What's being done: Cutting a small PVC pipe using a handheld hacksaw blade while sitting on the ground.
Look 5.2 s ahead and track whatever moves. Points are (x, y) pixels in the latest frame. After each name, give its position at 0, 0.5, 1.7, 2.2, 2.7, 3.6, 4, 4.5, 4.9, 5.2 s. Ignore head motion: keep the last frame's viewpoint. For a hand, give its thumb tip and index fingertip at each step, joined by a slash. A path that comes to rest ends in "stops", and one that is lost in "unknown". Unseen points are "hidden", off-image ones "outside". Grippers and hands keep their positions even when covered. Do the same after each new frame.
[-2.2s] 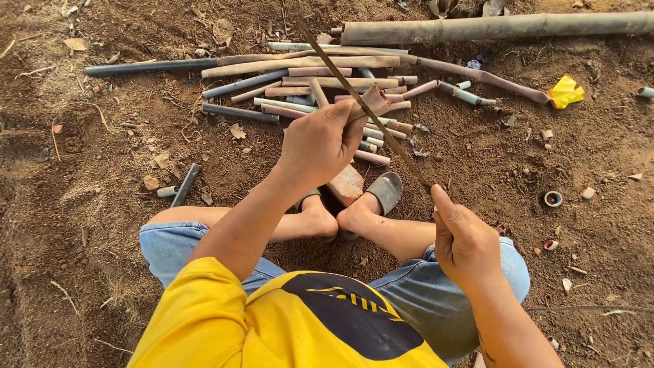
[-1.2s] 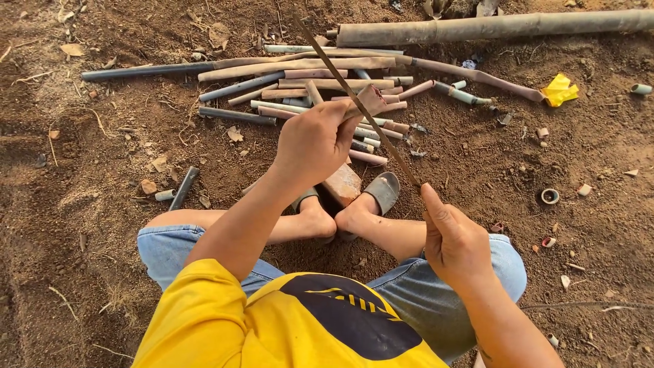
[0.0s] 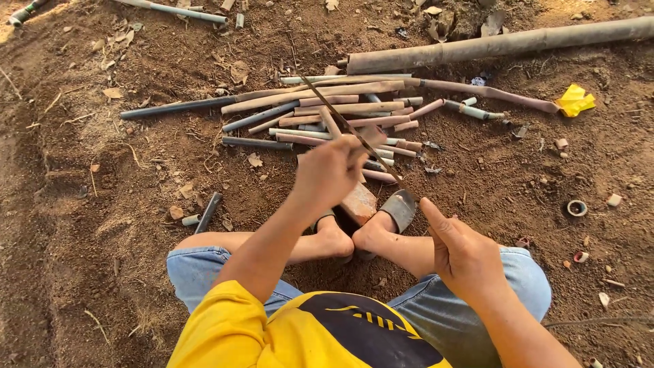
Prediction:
hacksaw blade with black handle: (366, 145) (368, 153) (372, 171) (373, 169) (373, 161) (370, 173) (392, 133) (454, 111) (375, 147) (373, 149)
short brownish-pink PVC pipe: (358, 149) (368, 173) (357, 171) (356, 169) (370, 181) (364, 209) (364, 202) (365, 146) (359, 139) (350, 131)
left hand: (360, 155)/(356, 157) (374, 177)/(364, 183) (365, 177)/(346, 189) (363, 176)/(346, 188) (377, 183)/(365, 186) (385, 208)/(388, 201) (388, 157)/(400, 173) (361, 133)/(385, 130) (358, 135)/(389, 110) (361, 116)/(364, 139)
right hand: (438, 234)/(424, 201) (432, 238)/(418, 203) (429, 246)/(413, 206) (431, 244)/(414, 205) (435, 244)/(416, 205) (432, 237)/(437, 191) (444, 231)/(431, 200) (468, 235)/(459, 202) (438, 240)/(434, 209) (441, 239)/(437, 210)

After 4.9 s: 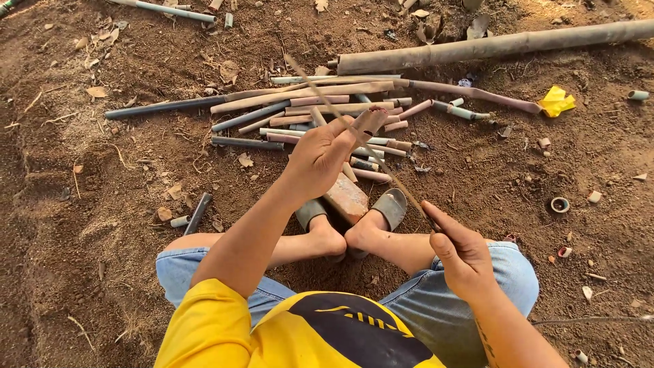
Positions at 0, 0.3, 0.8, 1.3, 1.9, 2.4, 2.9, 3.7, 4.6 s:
hacksaw blade with black handle: (368, 149) (366, 151) (367, 152) (365, 159) (360, 163) (356, 169) (356, 167) (354, 173) (358, 188)
short brownish-pink PVC pipe: (353, 140) (344, 133) (343, 135) (350, 147) (358, 160) (344, 159) (338, 157) (348, 172) (349, 189)
left hand: (352, 136)/(381, 112) (355, 117)/(358, 141) (346, 134)/(350, 141) (345, 153)/(366, 144) (359, 162)/(386, 143) (344, 162)/(372, 139) (337, 164)/(368, 134) (354, 175)/(379, 145) (364, 204)/(368, 196)

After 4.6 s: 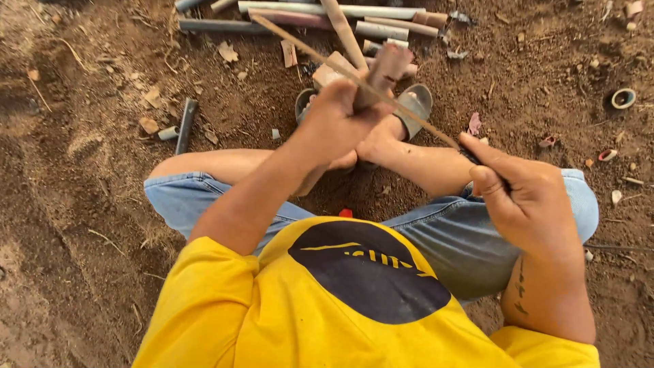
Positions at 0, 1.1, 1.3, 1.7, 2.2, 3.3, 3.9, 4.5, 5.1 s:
hacksaw blade with black handle: (378, 95) (379, 86) (383, 92) (376, 90) (364, 86) (365, 88) (359, 92) (364, 100) (362, 89)
short brownish-pink PVC pipe: (365, 97) (353, 77) (369, 91) (350, 74) (342, 67) (359, 82) (353, 89) (371, 104) (355, 85)
left hand: (385, 117)/(391, 105) (355, 81)/(385, 51) (370, 92)/(392, 77) (353, 74)/(358, 92) (340, 71)/(332, 101) (360, 85)/(361, 103) (356, 91)/(375, 87) (370, 116)/(395, 82) (360, 89)/(387, 61)
right hand: (480, 177)/(469, 141) (475, 171)/(478, 135) (477, 174)/(477, 138) (475, 174)/(476, 138) (469, 173)/(470, 137) (467, 171)/(467, 136) (459, 171)/(459, 136) stops

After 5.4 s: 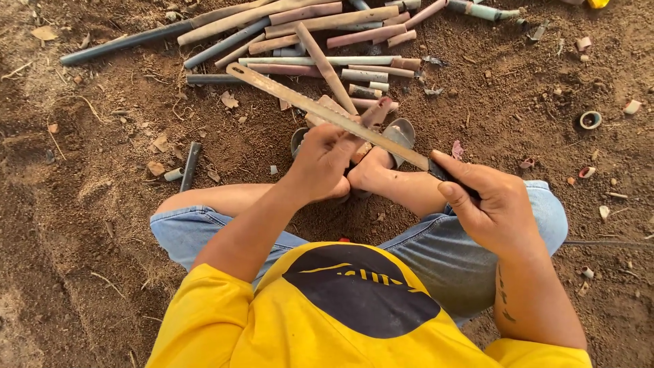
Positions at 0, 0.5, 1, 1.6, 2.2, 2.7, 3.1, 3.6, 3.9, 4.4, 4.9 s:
short brownish-pink PVC pipe: (361, 131) (335, 104) (348, 123) (356, 127) (348, 115) (368, 137) (383, 149) (365, 131) (369, 138) (356, 127) (370, 139)
left hand: (359, 137)/(360, 155) (330, 109)/(354, 109) (347, 129)/(352, 149) (356, 137)/(381, 117) (349, 121)/(348, 147) (364, 151)/(362, 166) (381, 159)/(374, 170) (376, 154)/(369, 164) (372, 149)/(364, 167) (364, 132)/(384, 105) (376, 143)/(362, 169)

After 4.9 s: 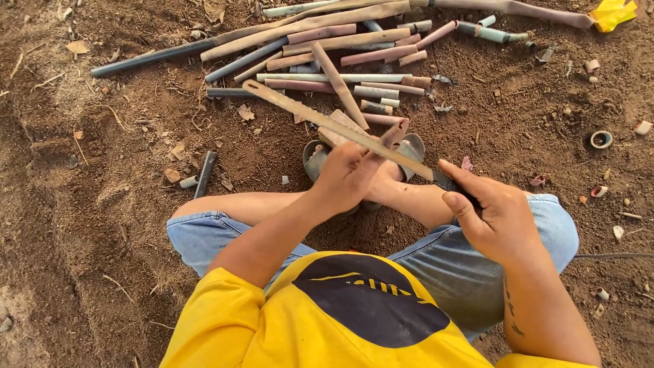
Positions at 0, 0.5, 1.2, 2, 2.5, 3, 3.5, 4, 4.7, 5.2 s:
short brownish-pink PVC pipe: (376, 151) (357, 139) (359, 152) (358, 144) (364, 155) (375, 161) (374, 160) (357, 149) (371, 161) (369, 158)
left hand: (382, 155)/(368, 180) (363, 143)/(378, 121) (377, 162)/(387, 116) (372, 155)/(382, 123) (384, 165)/(392, 117) (389, 173)/(401, 148) (387, 170)/(391, 158) (374, 158)/(382, 143) (387, 171)/(388, 159) (385, 167)/(369, 172)

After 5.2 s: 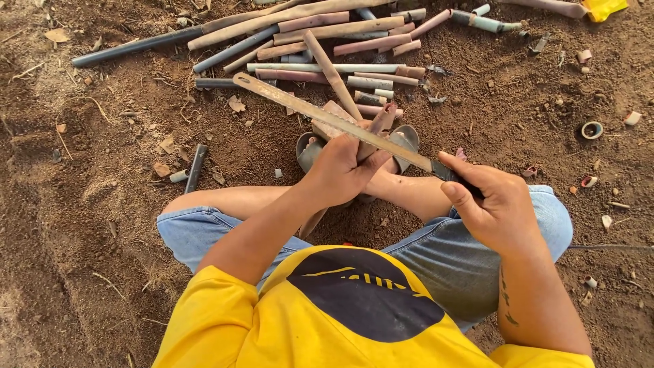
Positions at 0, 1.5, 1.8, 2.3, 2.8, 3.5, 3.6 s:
hacksaw blade with black handle: (350, 129) (352, 128) (349, 128) (370, 123) (364, 127) (346, 126) (349, 127)
short brownish-pink PVC pipe: (366, 147) (369, 140) (379, 145) (352, 132) (351, 124) (363, 137) (360, 134)
left hand: (382, 157)/(366, 162) (387, 143)/(379, 129) (381, 157)/(394, 119) (367, 138)/(344, 144) (346, 141)/(368, 134) (363, 129)/(378, 131) (366, 133)/(387, 112)
right hand: (445, 189)/(445, 157) (450, 185)/(447, 158) (444, 187)/(445, 153) (461, 185)/(463, 152) (457, 188)/(459, 153) (447, 183)/(445, 156) (448, 183)/(447, 155)

